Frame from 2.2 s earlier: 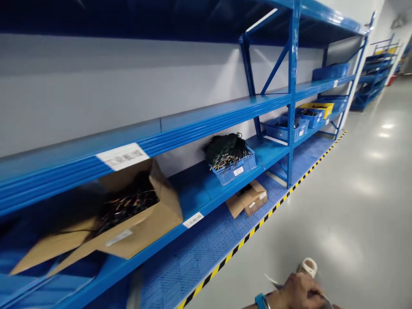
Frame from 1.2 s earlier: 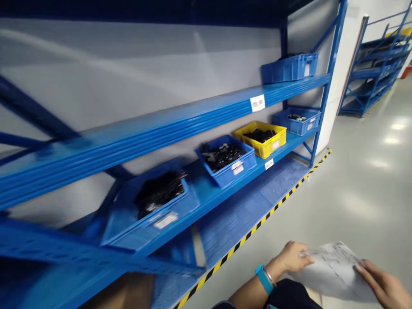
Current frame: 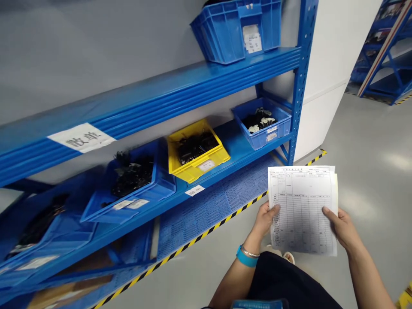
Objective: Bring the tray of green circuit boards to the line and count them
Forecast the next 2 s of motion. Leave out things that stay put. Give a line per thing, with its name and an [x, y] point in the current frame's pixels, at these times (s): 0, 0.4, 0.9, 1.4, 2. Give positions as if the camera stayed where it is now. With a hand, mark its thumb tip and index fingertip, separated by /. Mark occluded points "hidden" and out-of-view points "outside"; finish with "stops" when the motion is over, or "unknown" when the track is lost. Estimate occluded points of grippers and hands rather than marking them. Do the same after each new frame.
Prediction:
printed paper forms: [303, 210] [335, 182] [395, 122] outside outside
left hand: [280, 206]/[283, 202] [320, 172]/[319, 172] [382, 114]/[379, 118] outside outside
right hand: [325, 208]/[318, 207] [353, 178]/[344, 182] outside/[403, 124] outside outside

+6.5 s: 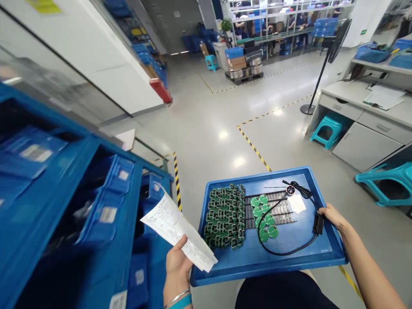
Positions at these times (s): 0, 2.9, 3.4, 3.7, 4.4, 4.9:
blue tray of circuit boards: [267, 223] [368, 78] outside outside outside outside
small white paper slip: [296, 203] [380, 79] outside outside outside outside
green round circuit board panel: [264, 217] [374, 66] outside outside outside outside
right hand: [314, 207]/[316, 212] [387, 66]/[384, 67] outside outside outside outside

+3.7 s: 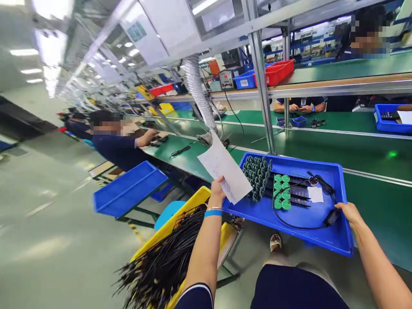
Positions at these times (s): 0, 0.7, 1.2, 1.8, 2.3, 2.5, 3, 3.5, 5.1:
printed paper forms: [224, 169] [215, 157] [211, 174] [232, 172] [239, 168] [239, 168] [253, 170] [262, 171] [191, 191]
blue tray of circuit boards: [290, 197] [276, 183] stops
small white paper slip: [315, 195] [297, 180] [297, 180] [301, 175] [311, 171] [313, 168] [308, 166] [306, 169] [304, 181]
green round circuit board panel: [282, 191] [270, 176] stops
left hand: [224, 177]/[226, 173] [214, 171]/[214, 168] [212, 190]/[208, 186] [228, 187]/[225, 184] [236, 182]/[233, 180] [236, 183]/[233, 180] [246, 181]/[245, 179] [253, 179]/[252, 178] [189, 205]/[188, 205]
right hand: [335, 201]/[336, 206] [300, 179]/[302, 179] [276, 180]/[279, 181] [301, 174]/[303, 176] [306, 169]/[306, 179] [309, 165]/[304, 176] [301, 162]/[303, 172] [300, 164]/[303, 174] [213, 156]/[216, 158]

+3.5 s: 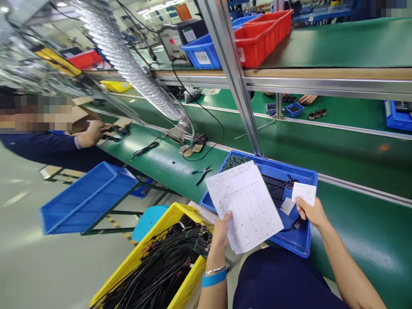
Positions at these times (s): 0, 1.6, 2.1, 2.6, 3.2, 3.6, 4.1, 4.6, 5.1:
printed paper forms: [244, 206] [149, 233] [125, 207] [286, 191] [301, 211] stops
blue-handled pliers: [202, 173] [202, 173] [196, 171] [362, 239] [314, 213] [279, 181] [281, 211] [274, 217] [276, 223]
green round circuit board panel: [259, 194] [259, 194] [259, 194] [259, 194] [259, 199] [252, 190] [246, 207] [243, 208] [239, 208]
left hand: [233, 211]/[233, 206] [148, 249]/[149, 245] [153, 212]/[159, 208] [277, 197]/[276, 197] [255, 192]/[252, 190] [251, 191]/[257, 189] [243, 197]/[246, 197] [243, 202]/[242, 201] [241, 201]/[242, 200]
right hand: [297, 198]/[300, 210] [179, 174]/[184, 175] [220, 165]/[221, 166] [357, 231]/[354, 217] [303, 204]/[300, 203] [261, 194]/[265, 181] [260, 207]/[262, 206] [257, 215]/[263, 221] [263, 219]/[266, 224]

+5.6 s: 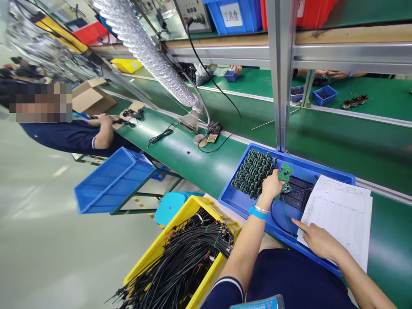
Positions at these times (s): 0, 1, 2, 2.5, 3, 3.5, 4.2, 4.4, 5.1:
blue-handled pliers: [298, 223] [305, 217] [300, 228] [298, 210] [297, 215] [293, 208] [284, 204] [285, 207] [275, 224]
green round circuit board panel: [283, 179] [294, 191] stops
green round circuit board panel: hidden hidden hidden hidden hidden [264, 166] [257, 191] [256, 196] [243, 190]
left hand: [283, 183]/[278, 172] [283, 181]/[282, 179] [287, 194]/[287, 188] [263, 181]/[265, 180] [272, 184]/[272, 181] [265, 182]/[265, 176] [257, 193]/[255, 194] [258, 196]/[256, 196] [251, 189]/[252, 187]
right hand: [305, 232]/[295, 219] [304, 220]/[300, 213] [304, 234]/[297, 220] [291, 211]/[289, 209] [291, 213]/[289, 211] [286, 208]/[285, 206] [279, 205]/[275, 202] [280, 208]/[276, 205] [272, 225]/[275, 226]

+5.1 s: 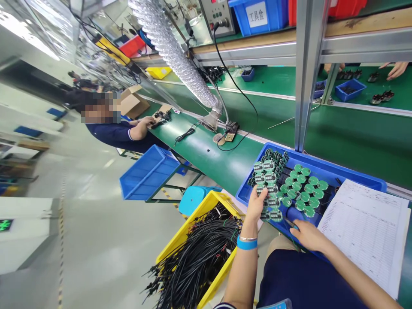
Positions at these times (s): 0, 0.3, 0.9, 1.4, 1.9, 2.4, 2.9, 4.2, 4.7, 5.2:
blue-handled pliers: [292, 225] [301, 226] [311, 206] [309, 202] [306, 209] [312, 220] [310, 203] [309, 214] [305, 198] [303, 206]
green round circuit board panel: [268, 191] [293, 184] [307, 177] [307, 177] [307, 177] hidden hidden hidden hidden hidden
green round circuit board panel: hidden hidden [278, 172] [289, 195] [280, 194] [292, 185] [292, 185] hidden hidden hidden
green round circuit board panel: hidden hidden hidden hidden hidden hidden [276, 169] [298, 180] stops
left hand: [269, 188]/[269, 187] [292, 184]/[288, 176] [279, 176]/[276, 177] [283, 194]/[279, 196] [278, 191]/[284, 190] [279, 180]/[277, 173] [274, 175]/[273, 176] [271, 174]/[271, 170] [271, 181]/[272, 181] [276, 184]/[280, 187]
right hand: [290, 226]/[291, 227] [302, 230]/[303, 229] [306, 207]/[303, 206] [305, 204]/[301, 201] [302, 211]/[299, 214] [312, 223]/[314, 229] [306, 206]/[305, 205] [309, 216]/[310, 220] [301, 199]/[298, 194] [300, 206]/[296, 210]

